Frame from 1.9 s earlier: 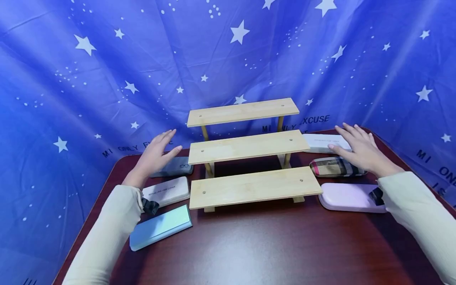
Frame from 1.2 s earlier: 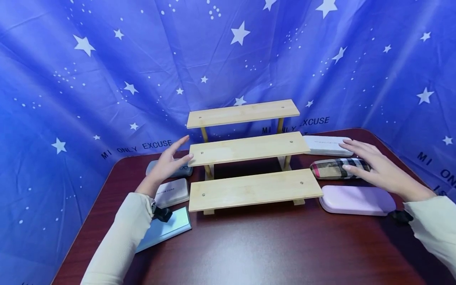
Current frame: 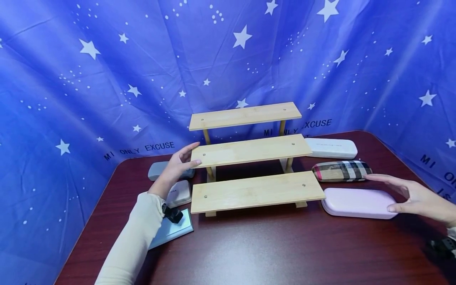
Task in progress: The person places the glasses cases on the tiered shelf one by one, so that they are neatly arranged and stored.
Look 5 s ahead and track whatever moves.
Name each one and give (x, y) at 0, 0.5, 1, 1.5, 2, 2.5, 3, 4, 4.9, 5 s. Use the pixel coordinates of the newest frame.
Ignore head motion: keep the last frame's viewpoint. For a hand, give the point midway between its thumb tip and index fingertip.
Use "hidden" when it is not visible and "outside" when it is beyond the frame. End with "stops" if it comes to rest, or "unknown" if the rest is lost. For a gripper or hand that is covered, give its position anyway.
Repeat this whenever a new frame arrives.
pink glasses case: (359, 203) (359, 203) (359, 203) (359, 202) (364, 202) (380, 188) (370, 170) (319, 144) (275, 112) (269, 111)
right hand: (380, 194) (375, 199) (373, 201) (374, 201) (380, 201) (395, 188) (386, 170) (333, 139) (288, 107) (281, 105)

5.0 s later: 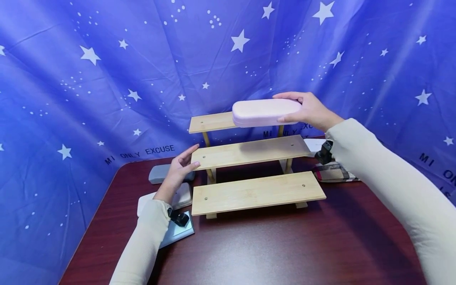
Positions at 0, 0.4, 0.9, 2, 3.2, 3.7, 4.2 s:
pink glasses case: (267, 112) (246, 112) (235, 112) (216, 117) stops
right hand: (279, 107) (259, 106) (247, 106) (226, 112) (230, 108) (252, 107) (292, 120)

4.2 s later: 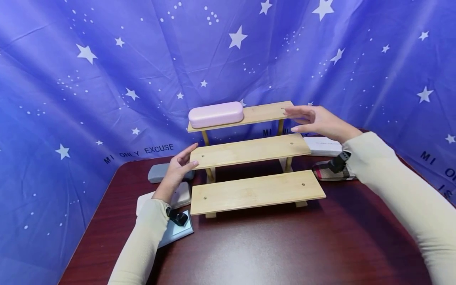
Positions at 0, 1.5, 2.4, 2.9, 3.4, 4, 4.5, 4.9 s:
plaid glasses case: (334, 172) (334, 172) (341, 169) (341, 169) (343, 168) (343, 166) (347, 156) (353, 144)
right hand: (292, 118) (359, 162) (355, 166) (354, 168) (358, 170) (360, 166) (363, 156) (369, 144)

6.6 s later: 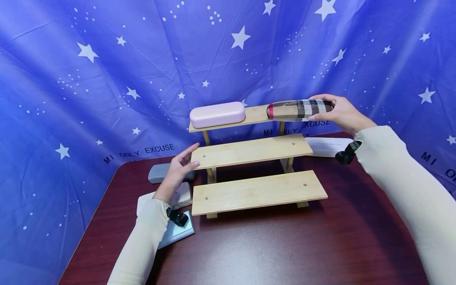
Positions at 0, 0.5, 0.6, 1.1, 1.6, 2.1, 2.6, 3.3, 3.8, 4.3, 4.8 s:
plaid glasses case: (300, 110) (285, 106) (282, 106) (276, 106) stops
right hand: (313, 108) (298, 103) (295, 103) (287, 102) (284, 101) (284, 101) (289, 98) (323, 113) (334, 132) (343, 137) (344, 139)

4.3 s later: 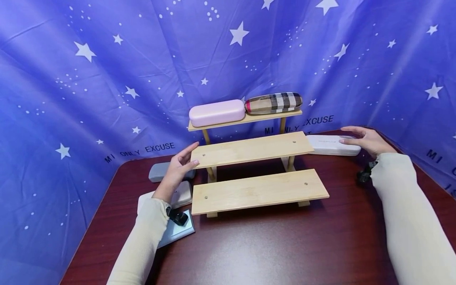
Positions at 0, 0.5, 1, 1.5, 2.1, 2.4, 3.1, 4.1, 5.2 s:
white glasses case with faint lettering: (333, 145) (333, 145) (330, 143) (330, 144) (334, 148) (337, 148) (347, 141) (355, 129) (308, 135)
right hand: (346, 134) (347, 137) (345, 142) (344, 146) (348, 148) (349, 149) (361, 140) (371, 126) (327, 130)

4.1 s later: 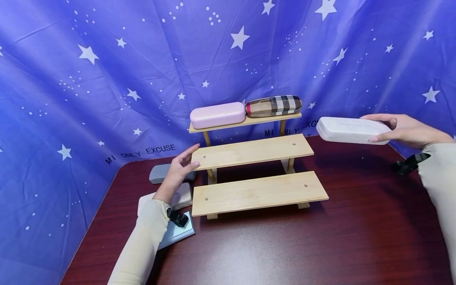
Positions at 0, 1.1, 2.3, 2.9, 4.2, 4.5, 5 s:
white glasses case with faint lettering: (353, 131) (309, 136) (278, 141) (276, 142) stops
right hand: (370, 129) (326, 132) (293, 138) (292, 138) (289, 137) (290, 138) (294, 137)

